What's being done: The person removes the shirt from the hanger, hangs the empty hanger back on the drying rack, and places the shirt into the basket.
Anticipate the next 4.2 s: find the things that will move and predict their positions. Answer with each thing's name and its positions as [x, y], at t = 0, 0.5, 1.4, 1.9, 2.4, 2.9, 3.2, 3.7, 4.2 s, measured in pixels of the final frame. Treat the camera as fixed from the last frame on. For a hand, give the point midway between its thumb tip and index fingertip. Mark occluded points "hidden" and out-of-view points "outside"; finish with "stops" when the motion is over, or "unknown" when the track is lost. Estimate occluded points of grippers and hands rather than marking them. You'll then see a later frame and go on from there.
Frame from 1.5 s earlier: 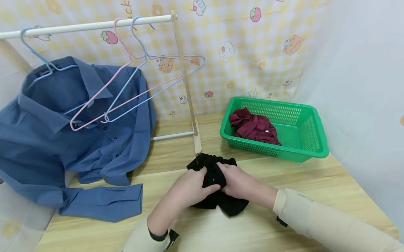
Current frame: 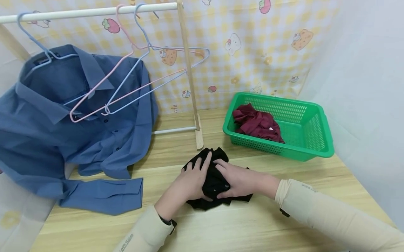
black shirt: [215, 180] [213, 179] [211, 181] [211, 183] [212, 186] [211, 184] [212, 184] [218, 189] [250, 139]
left hand: [211, 178] [210, 184] [214, 179] [207, 182] [208, 188] [205, 187] [205, 189] [205, 186] [244, 137]
right hand: [212, 185] [215, 186] [216, 186] [209, 182] [211, 188] [215, 187] [215, 187] [223, 188] [257, 136]

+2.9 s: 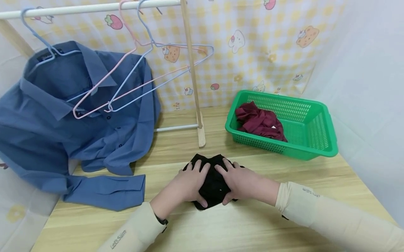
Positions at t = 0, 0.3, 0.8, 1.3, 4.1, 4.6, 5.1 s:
black shirt: [213, 182] [214, 182] [220, 187] [253, 137] [290, 126] [285, 123] [285, 123]
left hand: [207, 185] [207, 186] [207, 184] [246, 136] [280, 124] [225, 94] [149, 73]
right hand: [216, 185] [217, 185] [225, 185] [260, 135] unknown

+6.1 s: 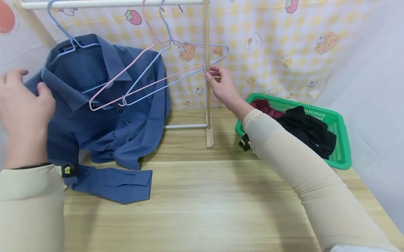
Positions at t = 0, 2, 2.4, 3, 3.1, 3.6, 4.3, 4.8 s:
blue button-up shirt: [94, 116] hidden [88, 138] [97, 153] [98, 154] [114, 158] [142, 166] [199, 166]
blue wire hanger: [80, 65] hidden [73, 96] [85, 132] [87, 136] [108, 153] [154, 147] [214, 137]
right hand: [205, 70] [204, 75] [204, 76] [204, 75] [204, 75] [204, 94] [208, 148] [271, 144]

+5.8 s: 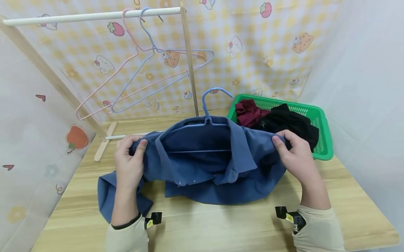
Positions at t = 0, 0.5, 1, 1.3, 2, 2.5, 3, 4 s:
blue button-up shirt: [205, 168] [205, 168] [204, 169] [205, 166] [206, 161] [208, 160] stops
blue wire hanger: [207, 136] [215, 139] [223, 142] [227, 140] [232, 136] [234, 137] [235, 137] [239, 136]
left hand: [144, 139] [146, 142] [154, 146] [151, 147] [155, 143] [150, 142] [142, 141] [142, 147]
right hand: [273, 139] [265, 140] [248, 134] [239, 126] [238, 125] [238, 130] [240, 130] [246, 127]

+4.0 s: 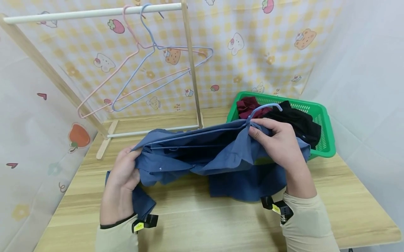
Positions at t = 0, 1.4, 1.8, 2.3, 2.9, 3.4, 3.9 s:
blue button-up shirt: [211, 158] [209, 170] [207, 170] [209, 165] [211, 165] [212, 166] hidden
blue wire hanger: [241, 134] [224, 143] [221, 143] [203, 139] [176, 134] [140, 122] [133, 121]
left hand: [144, 145] [164, 147] [159, 145] [142, 144] [109, 142] [79, 147] [70, 147]
right hand: [248, 124] [231, 131] [234, 133] [245, 131] [263, 128] [255, 139] unknown

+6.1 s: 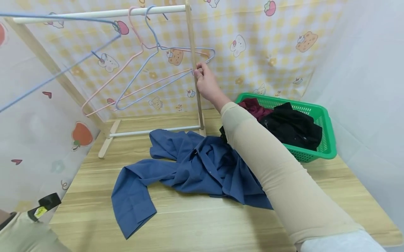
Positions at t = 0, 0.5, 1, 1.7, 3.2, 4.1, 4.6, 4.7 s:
blue button-up shirt: [199, 170] [199, 170] [199, 170] [199, 170] [211, 170] [211, 167] [209, 177] [210, 177]
blue wire hanger: hidden hidden [97, 72] [87, 75] stops
right hand: [191, 68] [191, 69] [191, 69] [191, 68] [268, 166] [234, 157] [215, 163] [216, 164]

